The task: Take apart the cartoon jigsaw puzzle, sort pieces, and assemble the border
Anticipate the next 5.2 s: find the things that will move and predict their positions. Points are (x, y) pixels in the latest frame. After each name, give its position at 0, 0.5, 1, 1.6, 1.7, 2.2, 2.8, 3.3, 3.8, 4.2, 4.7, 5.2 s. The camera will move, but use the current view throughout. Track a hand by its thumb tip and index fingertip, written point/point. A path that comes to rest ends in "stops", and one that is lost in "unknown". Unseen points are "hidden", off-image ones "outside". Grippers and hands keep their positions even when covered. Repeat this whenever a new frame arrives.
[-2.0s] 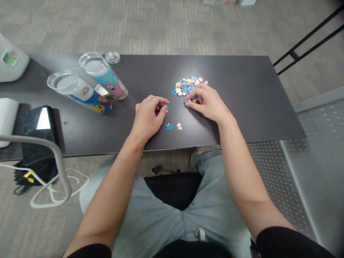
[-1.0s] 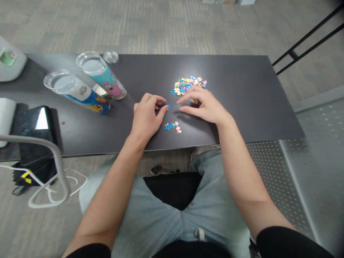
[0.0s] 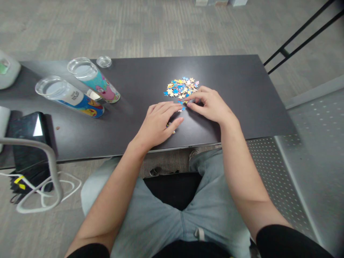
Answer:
blue and red puzzle piece: (181, 110) (179, 110) (173, 124) (173, 124) (173, 124) hidden hidden hidden hidden hidden hidden hidden
blue and pink puzzle piece: (182, 103) (203, 104) (205, 101) (208, 97) (208, 97) hidden hidden hidden hidden hidden hidden hidden
yellow puzzle piece: hidden (187, 101) (184, 104) (180, 121) (176, 124) stops
blue puzzle piece: hidden hidden hidden hidden hidden (190, 96) (188, 103) (192, 107) (186, 113) (205, 99) hidden hidden
cream puzzle piece: hidden hidden hidden hidden hidden hidden (181, 101) (187, 107) (182, 109) (182, 109) (191, 108) hidden
left hand: (180, 120)/(184, 110) (178, 117)/(180, 111) (169, 115)/(171, 116) (168, 113)/(169, 114) (168, 114)/(169, 114) (174, 124)/(175, 116) (173, 122)/(176, 118) (176, 122)/(177, 113) (180, 128)/(185, 117) (180, 127)/(182, 117) (180, 127)/(180, 117) (179, 125)/(180, 117)
right hand: (186, 105)/(182, 103) (201, 102)/(202, 104) (188, 108)/(185, 106) (179, 120)/(181, 119) (177, 121)/(179, 119) (195, 100)/(193, 94) (190, 107)/(188, 104) (190, 111)/(193, 106) (185, 115)/(188, 112) (196, 104)/(198, 102) (189, 111)/(193, 108) (200, 109)/(201, 104)

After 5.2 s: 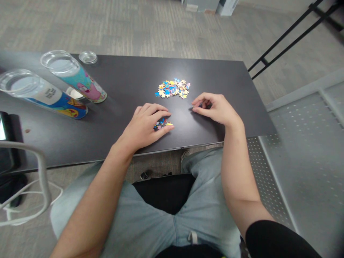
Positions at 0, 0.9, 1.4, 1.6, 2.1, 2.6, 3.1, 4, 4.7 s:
pale yellow puzzle piece: (184, 95) (184, 95) (175, 115) (175, 117) (172, 118) (172, 118) hidden hidden hidden
light blue puzzle piece: hidden hidden hidden (185, 92) (189, 97) (179, 109) (178, 114) (170, 120) (170, 120)
white and yellow puzzle piece: hidden hidden hidden hidden hidden hidden (181, 96) (181, 105) (176, 118)
left hand: (171, 127)/(172, 119) (171, 125)/(172, 118) (173, 132)/(173, 116) (174, 134)/(176, 117) (171, 129)/(173, 120) (171, 129)/(172, 117) (179, 141)/(180, 122) (174, 131)/(173, 118) (175, 134)/(176, 118)
right hand: (192, 110)/(193, 106) (188, 103)/(183, 97) (181, 112)/(174, 108) (190, 102)/(184, 94) (190, 100)/(189, 96) (183, 110)/(183, 108) (185, 103)/(180, 97) (189, 102)/(181, 100) (178, 112)/(177, 105)

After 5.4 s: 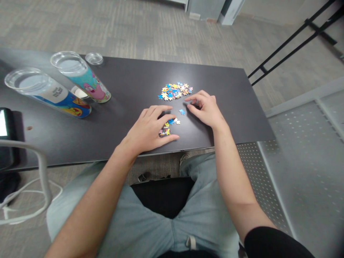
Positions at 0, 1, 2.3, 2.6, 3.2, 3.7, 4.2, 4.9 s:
light blue puzzle piece: (182, 112) (174, 121) (173, 120) (173, 120) (173, 120) (173, 120) hidden hidden
pale blue and white puzzle piece: hidden hidden (187, 100) (187, 104) (181, 117) (177, 121) stops
pink puzzle piece: hidden hidden hidden hidden hidden (190, 89) (190, 89) (186, 100)
left hand: (175, 136)/(176, 121) (174, 133)/(175, 122) (173, 129)/(171, 108) (172, 130)/(171, 109) (174, 131)/(174, 112) (175, 134)/(173, 113) stops
right hand: (188, 107)/(183, 103) (189, 104)/(187, 101) (187, 105)/(186, 99) (190, 106)/(184, 105) (188, 112)/(182, 116) (178, 122)/(179, 120) (193, 100)/(191, 92) (188, 104)/(186, 99)

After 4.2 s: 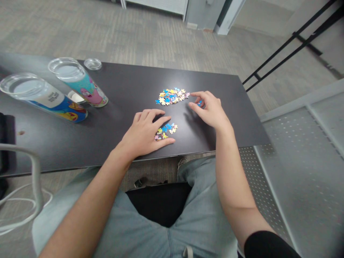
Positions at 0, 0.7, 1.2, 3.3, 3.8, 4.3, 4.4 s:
pink puzzle piece: (188, 95) (184, 105) (181, 107) hidden hidden hidden hidden
right hand: (191, 105)/(188, 97) (185, 109)/(183, 104) (186, 108)/(187, 107) unknown

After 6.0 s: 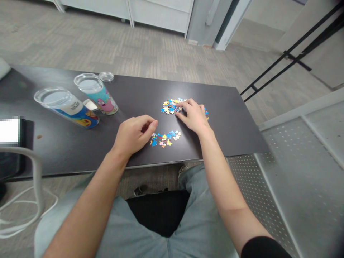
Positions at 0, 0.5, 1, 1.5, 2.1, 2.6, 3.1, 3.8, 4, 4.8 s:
white and blue puzzle piece: hidden hidden (168, 117) (164, 123) (161, 126) stops
yellow and blue puzzle piece: hidden hidden hidden hidden (179, 111) (188, 112) (188, 112) (188, 112) (188, 112) hidden
orange puzzle piece: hidden hidden hidden hidden hidden hidden (176, 111) (183, 116) (186, 115) hidden
left hand: (155, 123)/(153, 129) (156, 124)/(153, 131) (155, 124)/(154, 128) (161, 131)/(165, 125) (160, 127)/(161, 125) (157, 128)/(160, 130) (157, 127)/(161, 126) (156, 127)/(159, 127) (157, 126)/(159, 127) (158, 128)/(162, 123)
right hand: (177, 112)/(174, 108) (178, 112)/(176, 109) (172, 119)/(166, 110) (185, 109)/(182, 106) (181, 109)/(179, 113) (189, 109)/(189, 112) (177, 115)/(176, 112) (183, 118)/(185, 116) (191, 116)/(191, 110) (173, 114)/(170, 109)

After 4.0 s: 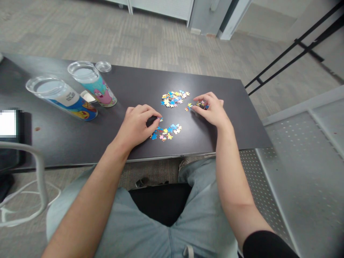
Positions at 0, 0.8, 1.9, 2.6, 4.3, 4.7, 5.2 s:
dark blue puzzle piece: hidden (172, 103) (169, 115) (168, 124) (169, 124) hidden hidden
yellow and pink puzzle piece: hidden hidden hidden hidden (177, 109) (195, 108) hidden
left hand: (157, 120)/(159, 121) (158, 121)/(162, 117) (157, 119)/(160, 119) (165, 127)/(166, 126) (166, 128)/(168, 117) (168, 131)/(174, 127) (168, 129)/(170, 130)
right hand: (192, 109)/(192, 104) (173, 107)/(170, 102) (166, 110)/(170, 112) (173, 108)/(173, 107) (179, 103)/(179, 105) (202, 102)/(201, 100) (163, 112)/(166, 103)

